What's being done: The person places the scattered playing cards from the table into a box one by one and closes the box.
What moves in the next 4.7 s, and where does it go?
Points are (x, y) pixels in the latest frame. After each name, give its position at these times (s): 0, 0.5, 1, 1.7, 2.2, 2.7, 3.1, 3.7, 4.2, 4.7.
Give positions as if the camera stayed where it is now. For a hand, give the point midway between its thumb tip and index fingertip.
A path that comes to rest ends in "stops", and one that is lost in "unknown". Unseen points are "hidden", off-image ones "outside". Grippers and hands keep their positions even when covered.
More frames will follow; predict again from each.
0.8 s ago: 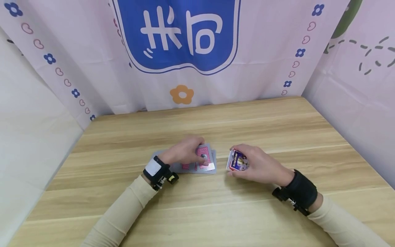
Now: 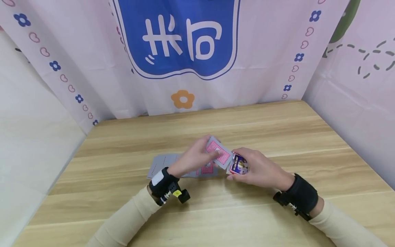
pink-backed playing card: (218, 152) (225, 156) (228, 159) (230, 162) hidden hidden hidden hidden hidden hidden
pink-backed playing card: (207, 167) (207, 167) (207, 167) (207, 167) (207, 167) (202, 162) (208, 153) (213, 153) (222, 156) (225, 160)
left hand: (216, 149) (222, 156) (218, 158) (223, 165) (201, 159) (199, 161) (205, 145) (210, 144) (218, 152) (219, 160)

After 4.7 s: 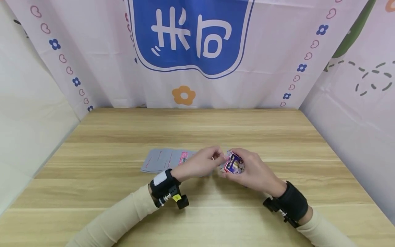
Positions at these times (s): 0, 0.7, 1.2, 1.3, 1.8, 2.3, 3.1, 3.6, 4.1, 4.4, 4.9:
pink-backed playing card: (203, 163) (203, 163) (201, 161) (200, 161) (208, 150) (216, 152) (225, 161) hidden hidden hidden hidden
pink-backed playing card: hidden hidden hidden hidden (201, 161) (201, 161) (201, 161) (201, 161) (201, 161) (200, 161) (203, 153)
left hand: (219, 159) (198, 157) (194, 162) (193, 164) (204, 141) (212, 144) (217, 160) (215, 152) (194, 156) (193, 158) (195, 154)

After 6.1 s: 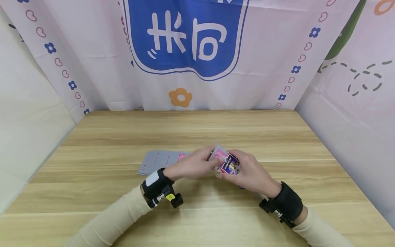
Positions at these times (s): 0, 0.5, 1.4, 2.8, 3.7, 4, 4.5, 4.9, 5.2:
pink-backed playing card: hidden hidden (195, 161) (208, 154) (213, 155) (218, 159) (222, 161) (221, 163) hidden
left hand: (215, 157) (215, 164) (189, 159) (202, 143) (208, 150) (215, 160) (214, 162) (213, 162) (197, 155)

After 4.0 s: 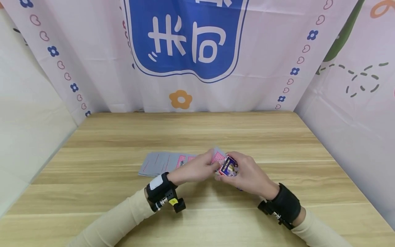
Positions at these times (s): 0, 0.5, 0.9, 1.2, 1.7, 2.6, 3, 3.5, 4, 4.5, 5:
purple playing card box: (230, 167) (230, 165) (230, 165) (229, 167) (216, 148) (212, 155) stops
pink-backed playing card: (193, 166) (193, 166) (193, 166) (193, 166) (192, 165) (190, 146) (192, 139) (196, 142) (200, 147) hidden hidden
left hand: (214, 161) (213, 163) (213, 163) (197, 156) (188, 165) (182, 145) (185, 137) (189, 140) (193, 146) (191, 144) (191, 150)
right hand: (214, 168) (214, 167) (215, 167) (214, 167) (200, 152) (198, 159) (197, 161) (197, 160) (198, 160) stops

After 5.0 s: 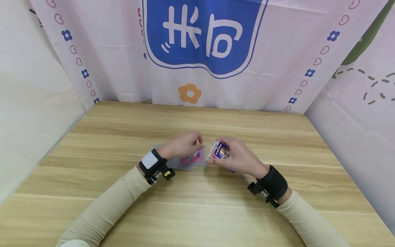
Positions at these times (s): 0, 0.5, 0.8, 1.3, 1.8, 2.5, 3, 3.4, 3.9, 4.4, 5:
pink-backed playing card: (197, 154) (197, 155) (197, 149) (204, 139) (205, 140) (209, 140) (213, 146) (210, 151) hidden hidden hidden
left hand: (199, 145) (192, 154) (194, 146) (200, 134) (201, 135) (206, 141) (202, 143) (203, 153) (194, 148) (184, 155) (186, 149)

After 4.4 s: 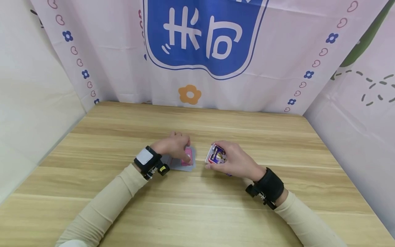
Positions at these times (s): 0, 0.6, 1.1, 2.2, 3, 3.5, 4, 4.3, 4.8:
pink-backed playing card: (187, 156) (189, 152) (198, 142) (210, 150) hidden hidden hidden hidden hidden
pink-backed playing card: hidden hidden (185, 159) (185, 159) (185, 159) (185, 158) (187, 148) (195, 141) (200, 143)
left hand: (184, 155) (186, 149) (195, 140) (202, 147) (193, 150) (184, 158) (187, 147) (193, 138) (197, 140)

